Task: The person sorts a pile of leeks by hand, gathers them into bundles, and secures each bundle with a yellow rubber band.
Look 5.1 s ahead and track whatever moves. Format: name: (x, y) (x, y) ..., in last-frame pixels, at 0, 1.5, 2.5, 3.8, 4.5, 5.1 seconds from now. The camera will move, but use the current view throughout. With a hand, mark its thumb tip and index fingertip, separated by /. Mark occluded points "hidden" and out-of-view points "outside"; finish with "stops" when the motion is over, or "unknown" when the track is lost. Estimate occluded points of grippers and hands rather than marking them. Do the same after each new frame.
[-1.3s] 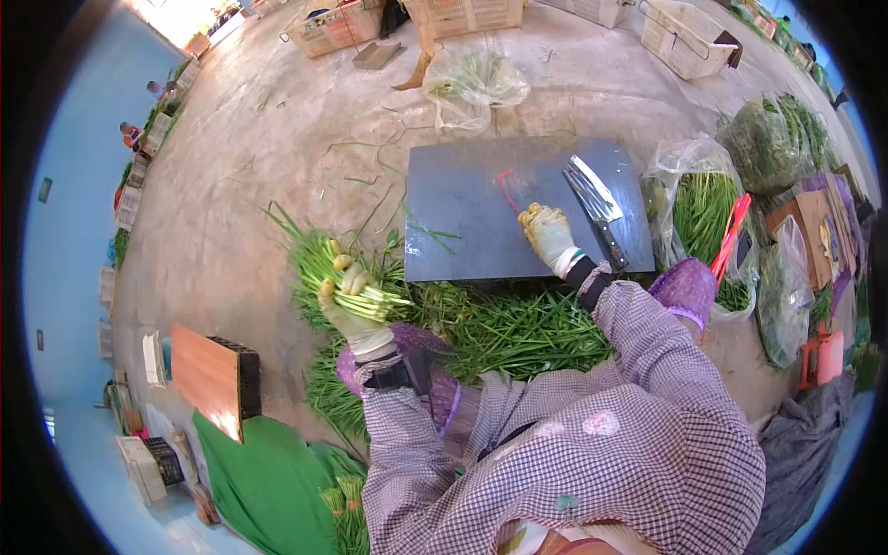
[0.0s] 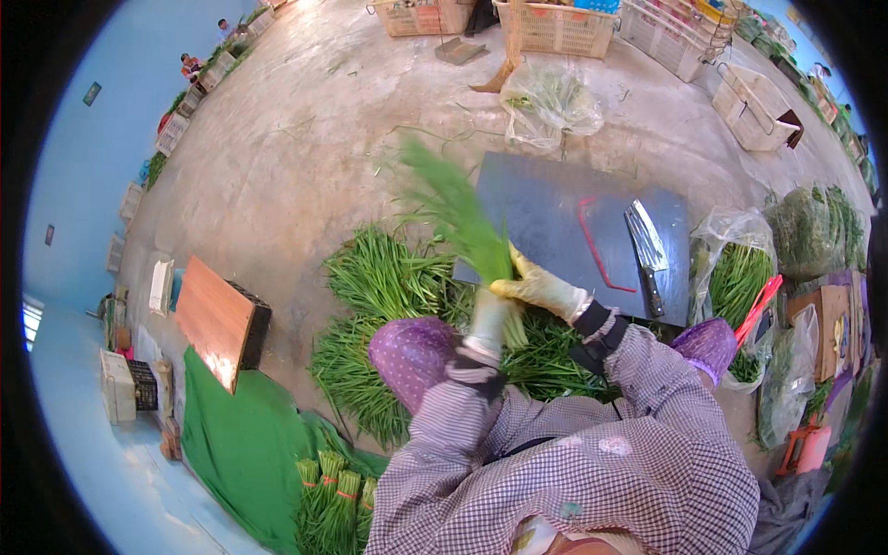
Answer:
neat bunch of green leeks: (465, 222) (467, 239) (525, 221) (531, 215) stops
loose bunch of long leeks: (388, 277) (388, 277) (388, 277) (388, 277) (386, 282) (362, 319)
red tie strip: (592, 253) (592, 253) (578, 226) (578, 218) stops
left hand: (515, 283)/(509, 270) (496, 231)/(497, 213) (583, 284)/(577, 279) (393, 325)/(393, 328) (415, 309)/(404, 314) (386, 334)/(395, 325)
right hand: (499, 284)/(501, 249) (539, 285)/(541, 229) (590, 238)/(587, 223) (438, 283)/(438, 279) (490, 285)/(481, 276) (492, 285)/(485, 280)

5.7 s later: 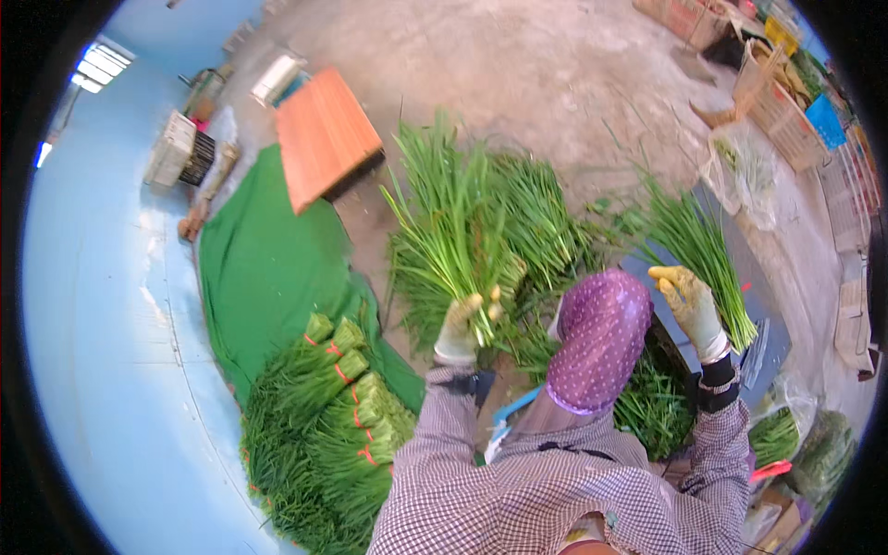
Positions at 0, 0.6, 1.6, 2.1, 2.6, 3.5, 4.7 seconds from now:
loose bunch of long leeks: (451, 236) (545, 210) (719, 382) (674, 330) (698, 383) (781, 465) (750, 455)
left hand: (475, 297)/(494, 291) (551, 352)/(562, 322) (606, 411)/(658, 380) (616, 412)/(631, 382) (583, 427)/(618, 392) (687, 450)/(757, 408) (654, 446)/(649, 424)
right hand: (664, 285)/(656, 275) (569, 346)/(582, 331) (786, 419)/(779, 366) (682, 423)/(673, 386) (760, 433)/(758, 367) unknown

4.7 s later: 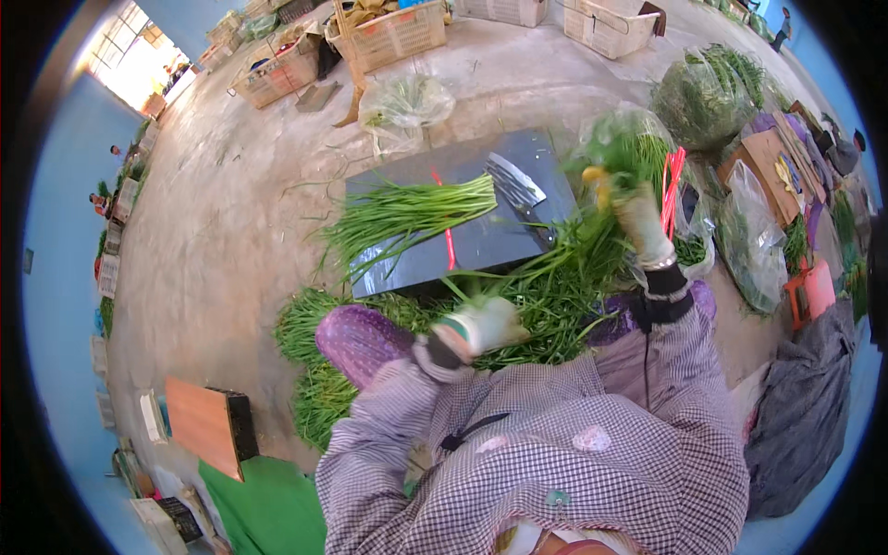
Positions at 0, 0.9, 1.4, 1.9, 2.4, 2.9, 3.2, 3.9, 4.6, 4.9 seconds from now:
loose bunch of long leeks: (590, 229) (384, 287) (360, 321) (357, 330) (335, 340) (333, 333) (347, 330) (358, 335) (348, 348) (348, 350)
left hand: (523, 338)/(503, 333) (331, 260)/(333, 248) (270, 331)/(272, 325) (276, 341)/(276, 336) (267, 359)/(266, 353) (266, 359)/(266, 358) (278, 348)/(274, 344) (285, 340)/(284, 343) (267, 364)/(273, 362) (274, 365)/(279, 362)
right hand: (601, 166)/(591, 165) (514, 299)/(499, 281) (507, 300)/(504, 291) (441, 343)/(425, 302) (505, 350)/(482, 333) (493, 302)/(484, 307) (453, 322)/(442, 306) (444, 322)/(426, 312) (468, 316)/(446, 295) (463, 303)/(453, 307)

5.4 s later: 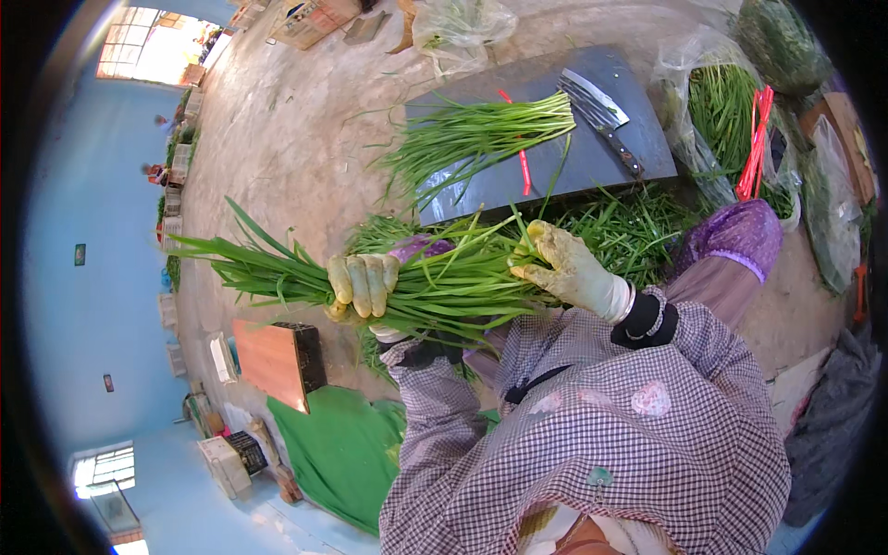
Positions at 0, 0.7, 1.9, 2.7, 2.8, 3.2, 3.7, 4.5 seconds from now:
loose bunch of long leeks: (409, 282) (415, 288) (418, 309) (407, 329) (409, 325) (414, 322) (421, 324) (411, 331)
left hand: (334, 305)/(340, 300) (335, 318)/(340, 313) (334, 342)/(343, 339) (303, 348)/(311, 355) (299, 344)/(314, 354) (309, 339)/(321, 350) (326, 347)/(327, 346) (301, 347)/(306, 354)
right hand: (519, 277)/(523, 245) (519, 260)/(518, 242) (533, 240)/(526, 234) (564, 253)/(558, 237) (551, 262)/(537, 235) (539, 270)/(527, 269) (521, 270)/(524, 264) (545, 255)/(541, 239)

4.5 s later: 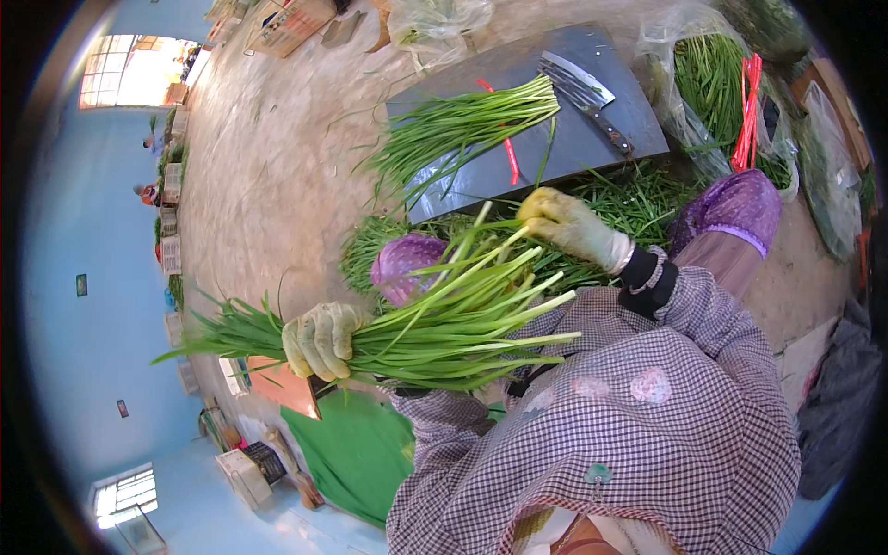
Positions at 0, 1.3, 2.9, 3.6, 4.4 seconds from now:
loose bunch of long leeks: (402, 337) (401, 277) (406, 274) (413, 267) (395, 279)
left hand: (294, 363)/(300, 369) (336, 309)/(339, 309) (347, 310)/(348, 303) (354, 306)/(358, 299) (344, 315)/(345, 302)
right hand: (537, 245)/(531, 229) (575, 257)/(576, 248) (475, 228)/(474, 230) (500, 255)/(495, 228) (439, 269)/(442, 261)

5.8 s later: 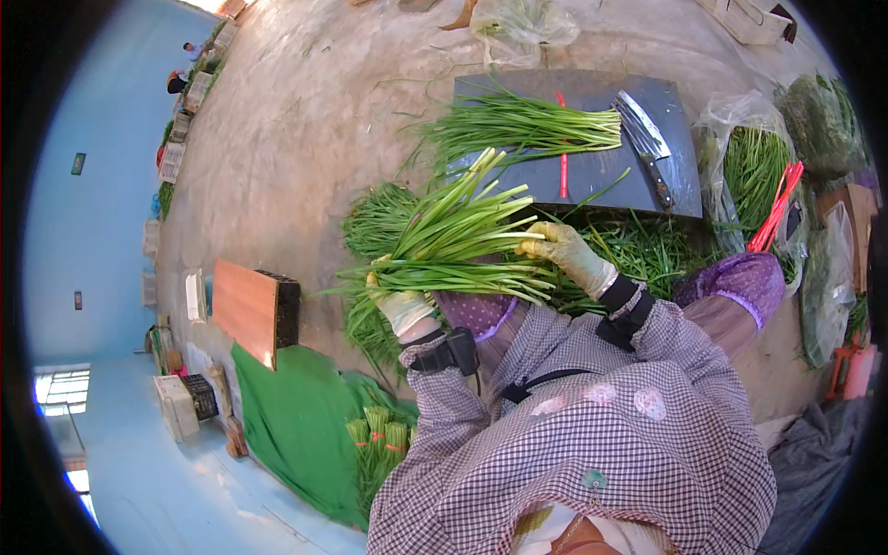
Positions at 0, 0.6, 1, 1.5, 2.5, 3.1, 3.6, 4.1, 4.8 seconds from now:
loose bunch of long leeks: (444, 250) (438, 250) (420, 259) (418, 258) (429, 258) (446, 252) (438, 257) stops
left hand: (394, 264)/(381, 259) (378, 269)/(384, 256) (365, 274)/(373, 260) (367, 266)/(374, 255) (366, 267)/(370, 251) (369, 259)/(371, 252) (361, 261)/(364, 254) (365, 271)/(367, 260) (361, 276)/(366, 267)
right hand: (527, 244)/(521, 244) (523, 261)/(518, 253) (458, 250)/(451, 230) (448, 253)/(445, 239) (459, 197)/(455, 195) (555, 198)/(553, 190) (507, 214)/(512, 206) (584, 233)/(588, 224) (538, 208)/(547, 184)

